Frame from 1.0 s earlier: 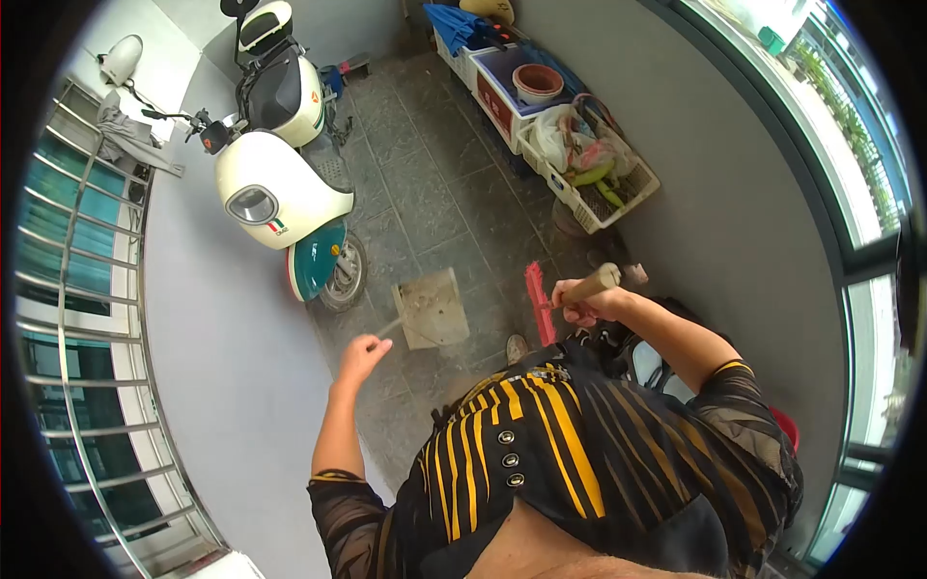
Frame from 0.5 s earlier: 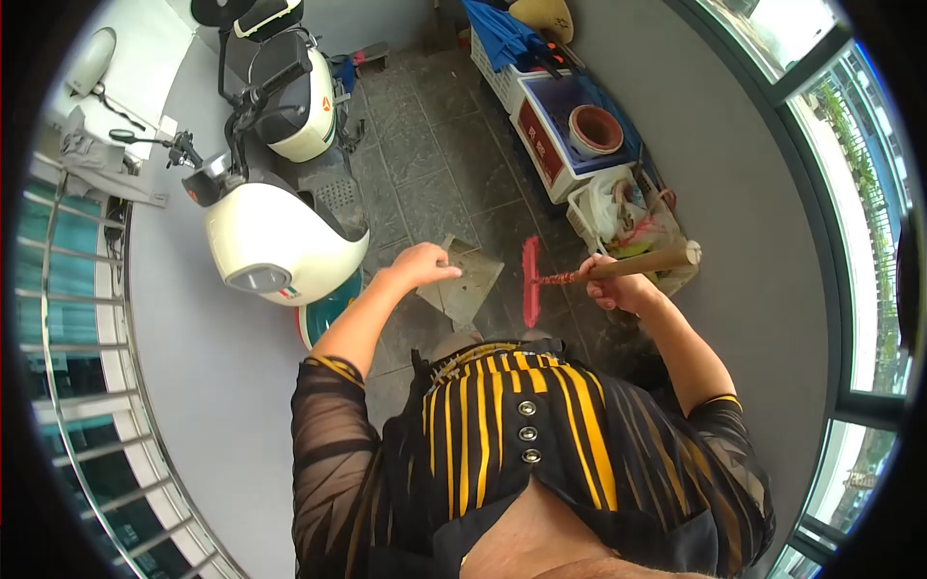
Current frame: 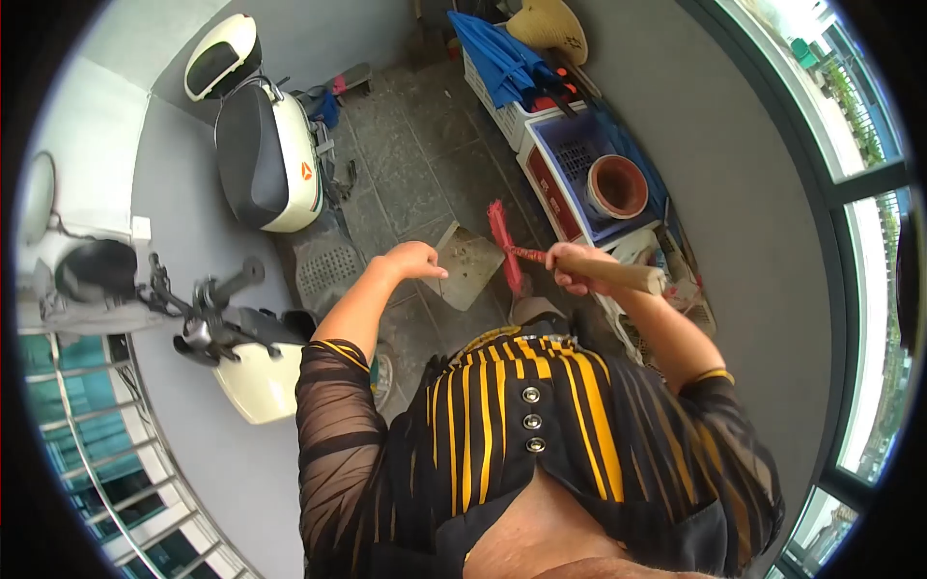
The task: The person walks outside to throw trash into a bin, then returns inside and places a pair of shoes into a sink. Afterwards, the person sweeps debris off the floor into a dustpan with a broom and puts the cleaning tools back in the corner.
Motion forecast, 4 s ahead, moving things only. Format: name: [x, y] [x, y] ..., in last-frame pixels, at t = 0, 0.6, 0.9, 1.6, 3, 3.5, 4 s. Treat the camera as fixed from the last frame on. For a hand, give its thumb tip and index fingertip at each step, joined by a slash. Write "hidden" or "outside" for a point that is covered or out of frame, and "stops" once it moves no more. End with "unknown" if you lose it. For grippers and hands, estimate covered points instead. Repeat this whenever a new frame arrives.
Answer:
metal dustpan with long handle: [465, 266] [422, 182] [406, 141] [398, 83] [405, 83] stops
red broom with wooden handle: [542, 258] [497, 151] [473, 123] [458, 91] [439, 57] stops
left hand: [443, 276]/[430, 268] [386, 120]/[378, 120] [370, 69]/[364, 70] [371, 21]/[369, 22] [357, 43]/[357, 43] [382, 47]/[382, 50] [413, 62]/[414, 66]
right hand: [560, 254]/[555, 263] [453, 59]/[452, 69] [424, 11]/[422, 18] outside outside [474, 37]/[477, 48] [536, 97]/[536, 106]

